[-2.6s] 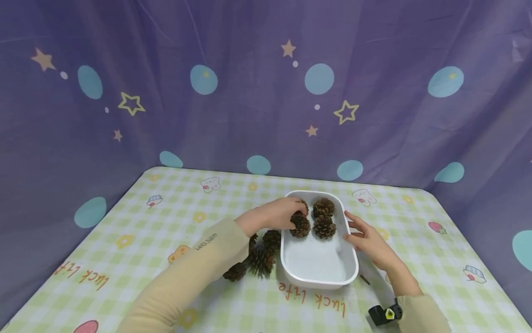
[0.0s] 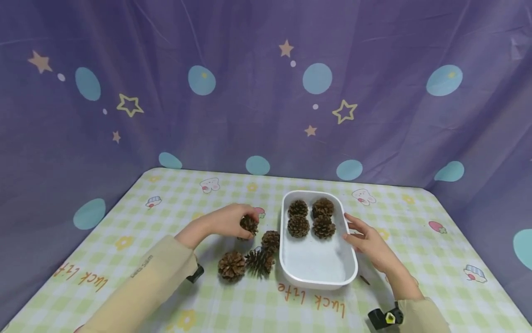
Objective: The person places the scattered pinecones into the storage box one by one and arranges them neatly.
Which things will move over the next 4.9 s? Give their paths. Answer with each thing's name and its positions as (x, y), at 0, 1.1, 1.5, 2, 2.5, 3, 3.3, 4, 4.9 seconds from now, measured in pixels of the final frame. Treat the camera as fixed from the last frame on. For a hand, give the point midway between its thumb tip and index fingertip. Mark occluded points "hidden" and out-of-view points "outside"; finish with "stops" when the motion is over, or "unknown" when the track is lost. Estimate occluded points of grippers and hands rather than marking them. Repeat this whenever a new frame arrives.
brown pinecone: (248, 226) (287, 212) (306, 222) (320, 236) (324, 242) stops
left hand: (252, 229) (292, 214) (310, 223) (321, 238) (324, 244) (326, 247) (324, 245) (289, 233) (273, 243)

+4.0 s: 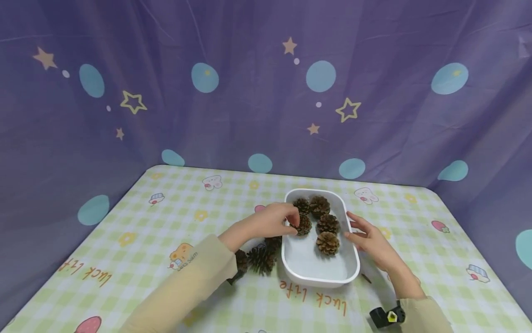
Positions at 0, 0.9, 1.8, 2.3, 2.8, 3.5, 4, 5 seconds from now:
brown pinecone: (274, 243) (273, 237) (269, 220) (288, 223) (304, 243) stops
left hand: (292, 231) (276, 241) (272, 224) (290, 227) (303, 247) (297, 244) (296, 245) (265, 235)

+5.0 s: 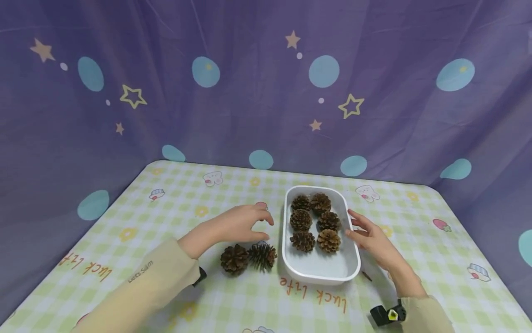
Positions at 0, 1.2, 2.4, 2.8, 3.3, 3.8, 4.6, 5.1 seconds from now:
large brown pinecone: (234, 260) (237, 260) (256, 242) (274, 238) (301, 244) (322, 255) (336, 263) (336, 265)
left hand: (266, 232) (239, 262) (260, 241) (280, 237) (306, 243) (327, 255) (340, 263) (340, 267)

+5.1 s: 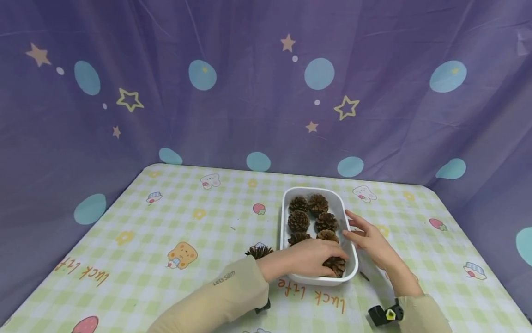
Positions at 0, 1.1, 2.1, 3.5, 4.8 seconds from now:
dark spiky pinecone: (259, 253) (259, 253) (261, 257) (260, 248) (299, 247)
left hand: (338, 268) (298, 246) (255, 255) (257, 247) (297, 245)

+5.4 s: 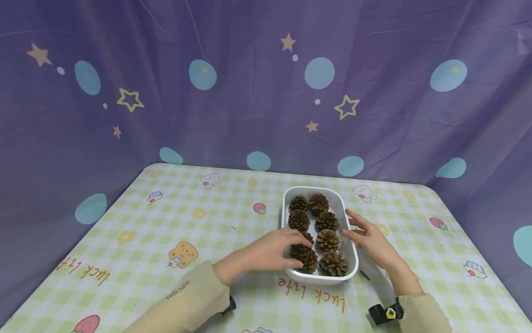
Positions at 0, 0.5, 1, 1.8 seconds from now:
left hand: (302, 256) (303, 259) (303, 260) (287, 244)

